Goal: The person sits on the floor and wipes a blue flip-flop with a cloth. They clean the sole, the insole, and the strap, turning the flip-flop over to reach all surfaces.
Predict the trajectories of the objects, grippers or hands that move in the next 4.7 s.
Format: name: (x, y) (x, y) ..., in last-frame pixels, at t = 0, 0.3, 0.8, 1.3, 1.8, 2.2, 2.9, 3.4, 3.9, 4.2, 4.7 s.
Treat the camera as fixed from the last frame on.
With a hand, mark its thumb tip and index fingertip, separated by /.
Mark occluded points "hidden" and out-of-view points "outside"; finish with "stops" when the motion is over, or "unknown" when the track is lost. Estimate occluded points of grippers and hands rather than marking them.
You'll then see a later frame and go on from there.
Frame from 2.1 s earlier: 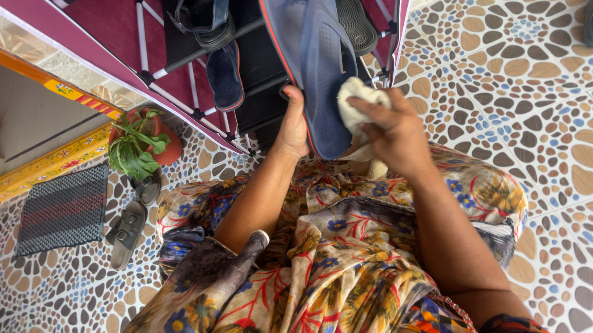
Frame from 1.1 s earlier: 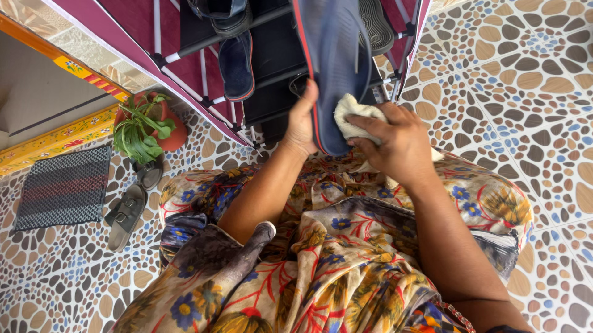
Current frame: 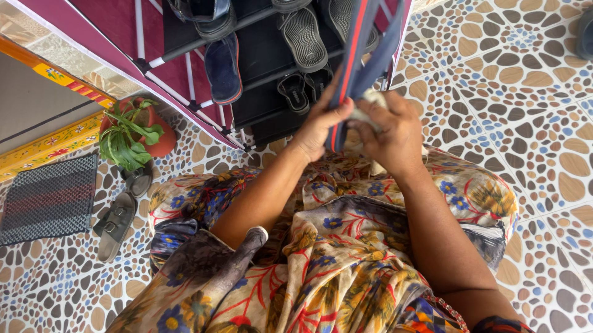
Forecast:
blue flip-flop with red trim: (357, 57) (372, 60) (362, 56) (359, 50) (350, 70) (337, 74) (326, 61) (323, 57) (299, 56) (306, 57) (308, 50)
cream cloth: (369, 116) (371, 134) (368, 115) (357, 116) (349, 130) (346, 141) (333, 139) (332, 137) (379, 123) (330, 130) (327, 138)
left hand: (348, 100)/(344, 67) (356, 108)/(352, 70) (350, 98)/(350, 66) (336, 92)/(347, 77) (329, 101)/(352, 102) (315, 106)/(340, 105) (303, 103)/(348, 102) (297, 104)/(343, 97) (274, 99)/(325, 87) (284, 117)/(310, 82) (296, 116)/(316, 83)
right hand: (353, 128)/(357, 104) (361, 117)/(366, 94) (356, 123)/(363, 101) (350, 126)/(356, 101) (340, 132)/(344, 104) (336, 136)/(338, 109) (330, 150)/(326, 120) (336, 152)/(320, 135) (373, 126)/(373, 93) (320, 141)/(321, 103) (326, 146)/(320, 116)

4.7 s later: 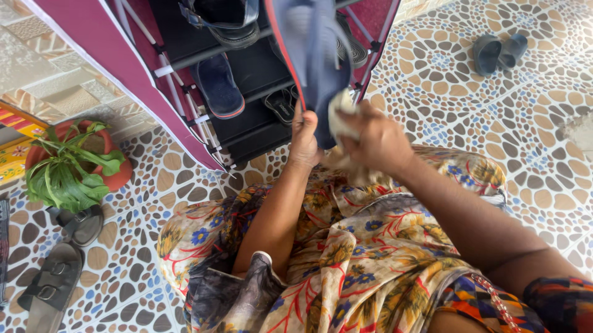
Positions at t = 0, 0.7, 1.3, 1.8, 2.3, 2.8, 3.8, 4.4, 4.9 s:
blue flip-flop with red trim: (313, 57) (298, 63) (311, 65) (318, 66) (310, 62) (360, 74) (330, 120) (337, 121) (329, 120)
cream cloth: (345, 130) (352, 150) (335, 126) (340, 115) (382, 122) (394, 125) (346, 117) (367, 87) (393, 88)
left hand: (308, 115)/(314, 89) (283, 113)/(324, 96) (285, 113)/(327, 102) (292, 112)/(329, 100) (306, 117)/(329, 98) (356, 125)/(327, 95) (319, 109)/(343, 112) (353, 121)/(348, 118) (341, 113)/(338, 113)
right hand: (344, 137)/(337, 111) (350, 161)/(332, 132) (343, 142)/(320, 125) (348, 127)/(330, 113) (366, 113)/(378, 83) (386, 88)/(397, 68) (358, 133)/(344, 115) (371, 113)/(361, 92) (388, 104)/(384, 81)

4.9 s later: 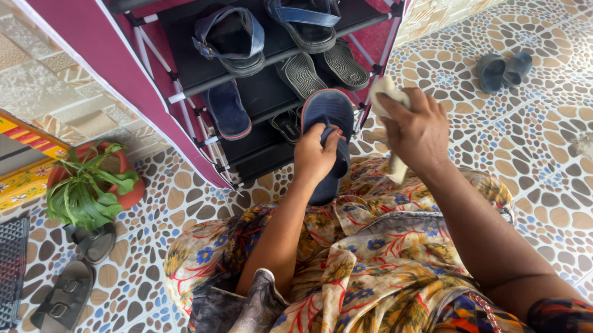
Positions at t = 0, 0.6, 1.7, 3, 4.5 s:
blue flip-flop with red trim: (329, 137) (340, 127) (337, 133) (323, 119) (332, 128)
cream cloth: (389, 106) (386, 123) (375, 138) (356, 128) (349, 127)
left hand: (339, 130)/(338, 130) (345, 139)/(337, 136) (341, 143)/(345, 138) (325, 126)/(339, 126) (302, 126)/(317, 132)
right hand: (385, 121)/(380, 100) (381, 120)/(375, 100) (372, 128)/(380, 97) (358, 151)/(351, 127) (351, 154)/(343, 123)

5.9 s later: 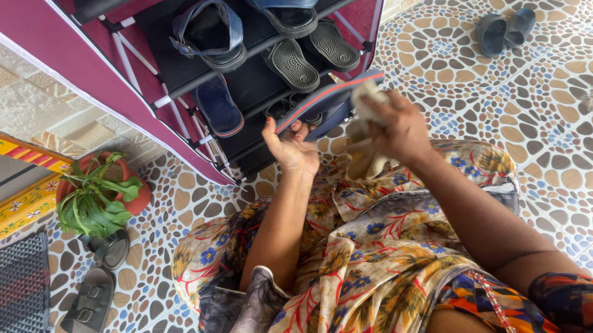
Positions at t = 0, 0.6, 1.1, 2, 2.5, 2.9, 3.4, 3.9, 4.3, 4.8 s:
cream cloth: (367, 125) (371, 122) (366, 122) (364, 123) (370, 126) (372, 130) (351, 118) (334, 119) (373, 132) (371, 138)
left hand: (266, 120)/(290, 124) (268, 119)/(296, 134) (267, 115)/(296, 132) (267, 114)/(295, 129) (282, 108)/(309, 116) (340, 132)/(331, 101) (332, 137)/(339, 105) (328, 134)/(336, 105) (310, 127)/(320, 98) (348, 144)/(350, 121)
right hand: (370, 125)/(358, 99) (375, 112)/(364, 87) (369, 120)/(359, 98) (372, 114)/(359, 90) (360, 125)/(368, 91) (361, 125)/(365, 98) (345, 118)/(341, 95) (340, 134)/(329, 114) (359, 119)/(368, 94) (362, 112)/(364, 92)

